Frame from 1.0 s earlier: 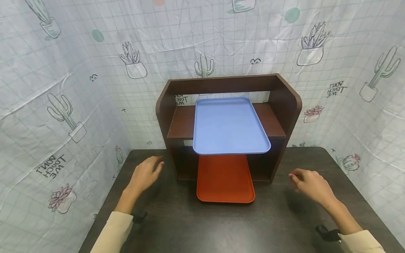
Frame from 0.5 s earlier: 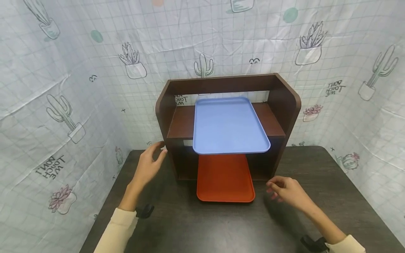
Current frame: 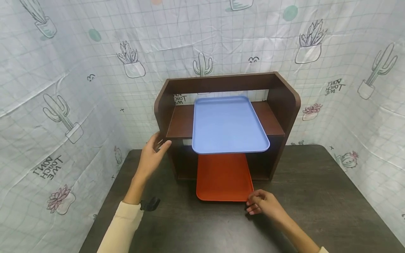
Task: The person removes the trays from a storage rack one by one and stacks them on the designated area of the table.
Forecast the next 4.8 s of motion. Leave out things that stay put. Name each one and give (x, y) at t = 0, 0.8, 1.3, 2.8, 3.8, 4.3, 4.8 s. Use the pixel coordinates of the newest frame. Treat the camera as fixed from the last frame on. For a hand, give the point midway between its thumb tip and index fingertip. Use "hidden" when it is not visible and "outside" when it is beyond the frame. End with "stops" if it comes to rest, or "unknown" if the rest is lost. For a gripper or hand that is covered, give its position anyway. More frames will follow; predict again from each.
orange plastic tray: (224, 174) (224, 174) (228, 172) (234, 173) (230, 179) (230, 184) (232, 187)
right hand: (255, 197) (246, 200) (245, 191) (257, 185) (266, 182) (269, 183) (273, 183)

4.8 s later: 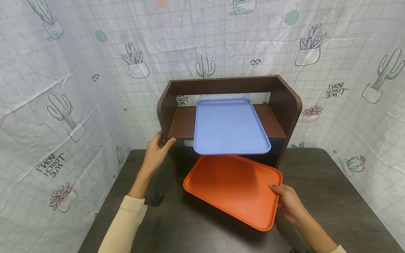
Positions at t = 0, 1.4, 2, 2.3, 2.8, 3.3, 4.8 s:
orange plastic tray: (233, 188) (235, 206) (232, 213) (232, 215) stops
right hand: (274, 184) (270, 190) (267, 196) (265, 199) (269, 200) (273, 200) (274, 197)

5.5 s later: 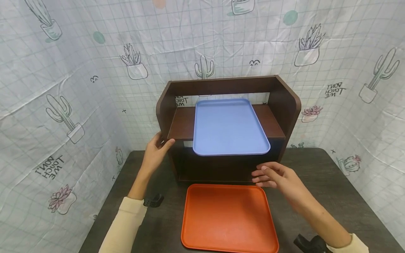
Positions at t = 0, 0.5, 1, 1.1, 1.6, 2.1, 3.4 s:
right hand: (264, 167) (254, 156) (252, 142) (253, 141) (249, 142) (253, 138) (258, 140)

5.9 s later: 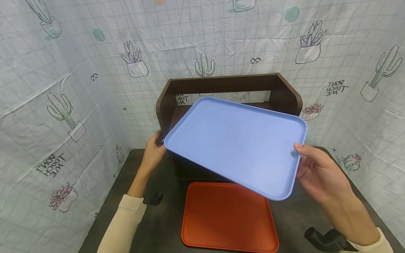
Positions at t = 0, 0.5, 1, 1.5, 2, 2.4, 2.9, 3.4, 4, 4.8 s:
light blue plastic tray: hidden (237, 148) (236, 158) (234, 167) (233, 178) (233, 182) (234, 186) (233, 192) (234, 198) (234, 208)

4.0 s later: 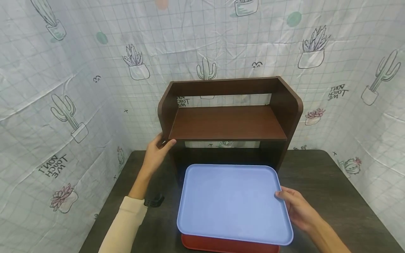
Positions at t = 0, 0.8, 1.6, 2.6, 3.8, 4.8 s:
light blue plastic tray: (234, 202) (233, 212) (231, 217) stops
right hand: (278, 191) (275, 201) (271, 206) (268, 206) (272, 204) (273, 205)

